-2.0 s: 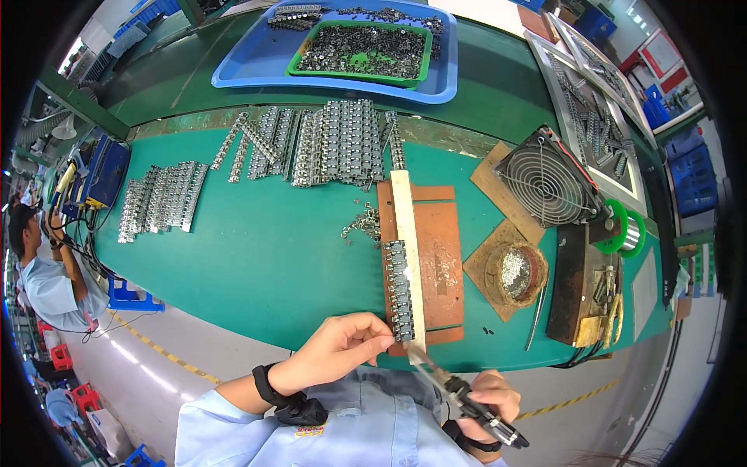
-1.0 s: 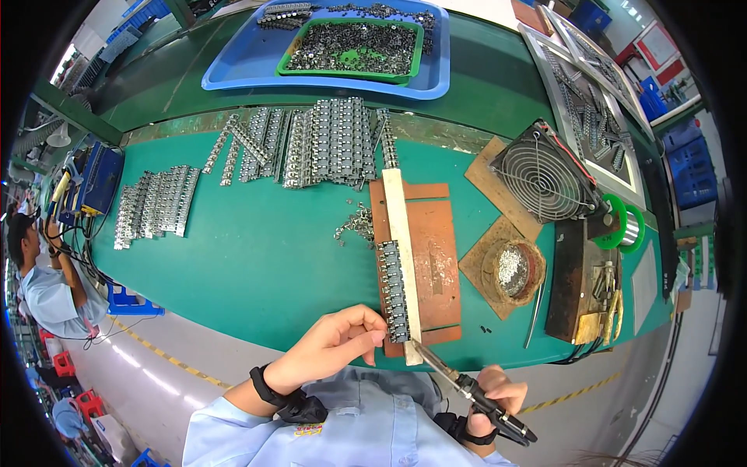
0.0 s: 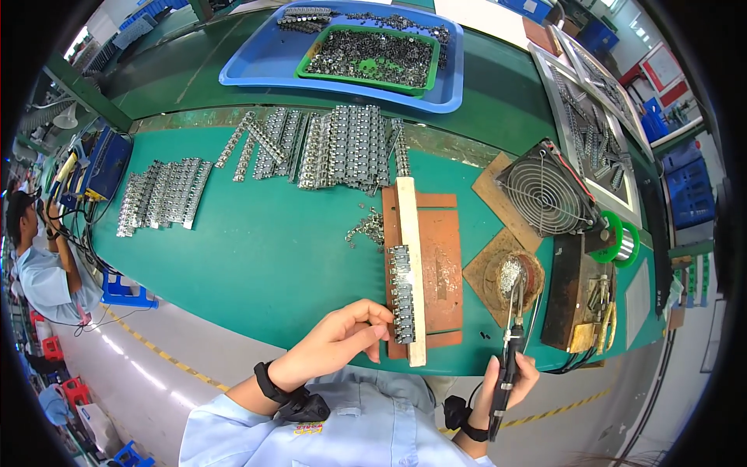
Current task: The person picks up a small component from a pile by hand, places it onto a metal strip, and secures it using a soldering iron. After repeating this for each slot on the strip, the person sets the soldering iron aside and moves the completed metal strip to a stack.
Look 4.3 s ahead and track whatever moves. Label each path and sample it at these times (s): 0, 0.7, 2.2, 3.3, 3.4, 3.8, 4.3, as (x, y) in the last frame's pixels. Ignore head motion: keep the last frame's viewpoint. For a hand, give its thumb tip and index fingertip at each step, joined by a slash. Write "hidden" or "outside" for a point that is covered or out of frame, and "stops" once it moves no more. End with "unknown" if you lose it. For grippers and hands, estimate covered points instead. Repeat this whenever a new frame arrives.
soldering iron: (510, 356) (493, 346) stops
slotted metal strip: (403, 294) (407, 294) (421, 279) (400, 293) stops
left hand: (383, 329)/(393, 324) (397, 324)/(397, 316) (427, 334)/(412, 298) (390, 297)/(389, 293) (387, 286)/(389, 288) (401, 285)/(390, 294) (406, 291)/(394, 299)
right hand: (496, 368)/(521, 364) (479, 358)/(501, 343) (479, 357)/(500, 343) (479, 358)/(501, 344) (479, 358)/(500, 344) (480, 360)/(501, 345) (489, 365)/(509, 347)

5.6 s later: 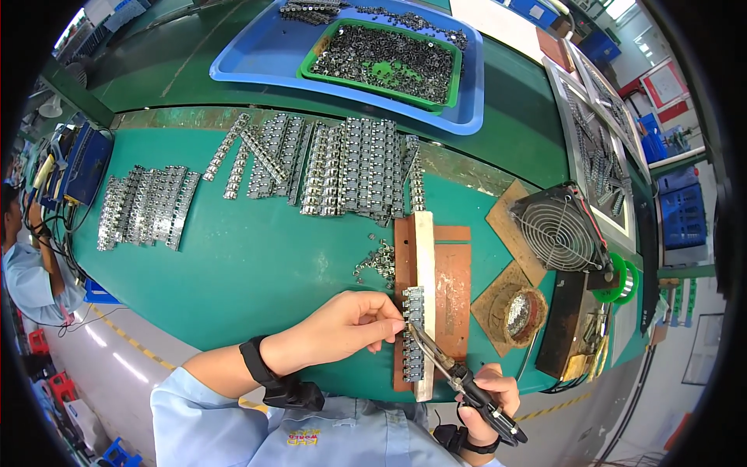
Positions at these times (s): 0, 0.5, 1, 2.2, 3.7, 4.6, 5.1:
soldering iron: (467, 386) (468, 385) (465, 389) (459, 408) (453, 408) (487, 374) (478, 376)
right hand: (456, 408)/(480, 383) (462, 407)/(481, 380) (454, 410)/(477, 385) (446, 426)/(475, 402) (441, 426)/(468, 405) (467, 388)/(495, 371) (455, 386)/(487, 375)

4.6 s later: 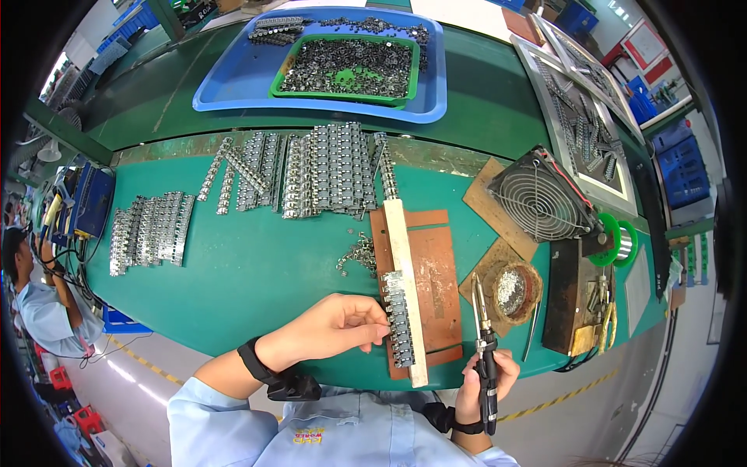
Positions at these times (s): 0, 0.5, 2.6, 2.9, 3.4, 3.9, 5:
soldering iron: (487, 355) (477, 358) (503, 356) (507, 356) (511, 341) (511, 341) (506, 348)
slotted metal strip: (398, 320) (404, 320) (393, 331) (309, 288) (208, 258) (223, 259) hidden
left hand: (386, 333)/(385, 336) (393, 349)/(394, 331) (411, 383)/(394, 357) (325, 338)/(311, 322) (196, 293)/(199, 284) (228, 278)/(207, 265) (241, 187)/(221, 168)
right hand: (467, 371)/(496, 352) (455, 370)/(486, 356) (488, 357)/(512, 344) (488, 359)/(513, 345) (494, 358)/(514, 344) (495, 361)/(516, 346) (487, 359)/(511, 349)

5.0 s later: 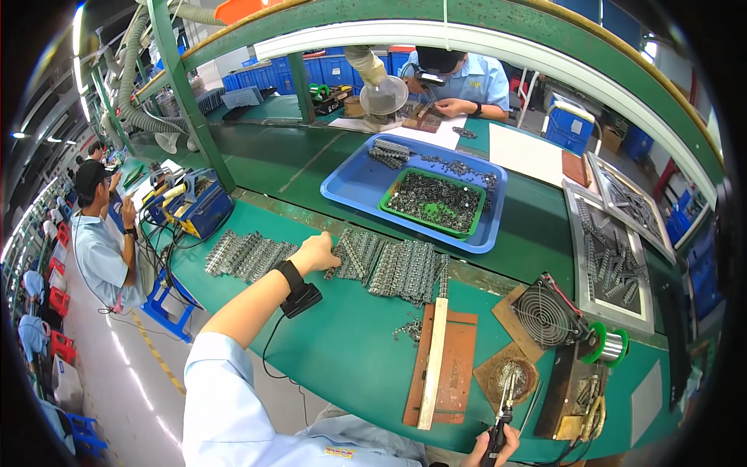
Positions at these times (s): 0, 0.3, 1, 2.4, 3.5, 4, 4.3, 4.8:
left hand: (338, 263)/(327, 244) (341, 260)/(332, 256) (373, 261)/(367, 255) (413, 373)/(414, 366) (419, 382)/(411, 382) (419, 383)/(411, 383) (421, 382)/(414, 383) (425, 380)/(419, 384)

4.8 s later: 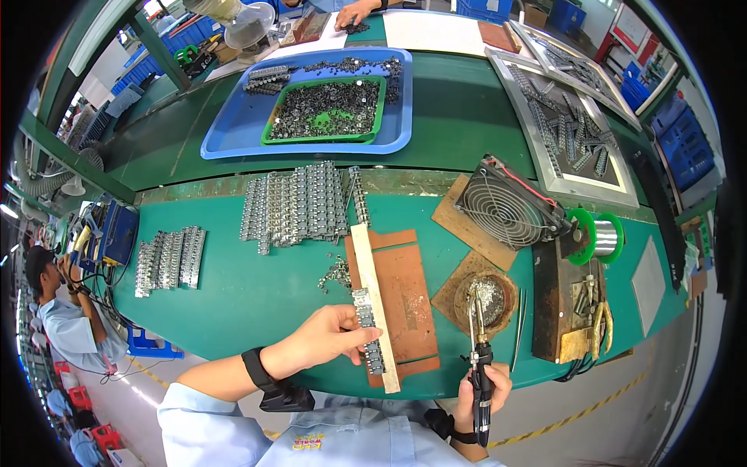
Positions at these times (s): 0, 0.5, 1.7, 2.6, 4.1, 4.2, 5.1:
soldering iron: (481, 365) (480, 366) (476, 368) (473, 360) (431, 365) (430, 365) (421, 363)
small metal component: hidden hidden (325, 292) (358, 303) stops
left hand: (376, 331)/(374, 334) (369, 294)/(350, 315) (321, 300)/(320, 292) (351, 305)/(348, 301) (351, 306)/(359, 310) stops
right hand: (460, 381)/(485, 368) (459, 382)/(485, 368) (461, 381)/(485, 363) (454, 378)/(481, 362) (415, 388)/(442, 360) (415, 389)/(441, 360) (410, 387)/(435, 358)

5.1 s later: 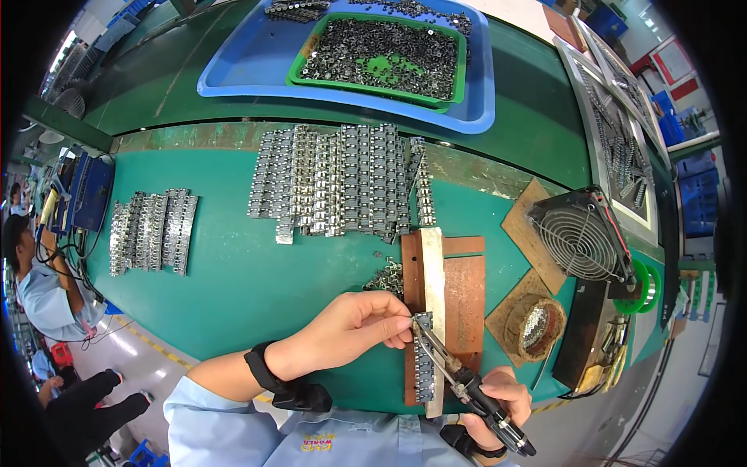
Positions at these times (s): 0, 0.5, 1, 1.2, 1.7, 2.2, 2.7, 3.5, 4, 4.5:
soldering iron: (472, 392) (471, 392) (472, 392) (471, 392) (469, 396) (504, 370) (507, 366) (510, 366) (507, 367) (505, 371)
small metal component: hidden hidden hidden hidden hidden hidden hidden (360, 286) (401, 323) (405, 324)
right hand: (458, 417)/(486, 388) (457, 417)/(487, 389) (456, 415)/(489, 388) (455, 414)/(486, 389) (453, 420)/(483, 393) (481, 399)/(514, 372) (487, 391)/(521, 367) (490, 388)/(525, 366) (483, 390)/(521, 368) (480, 394)/(520, 371)

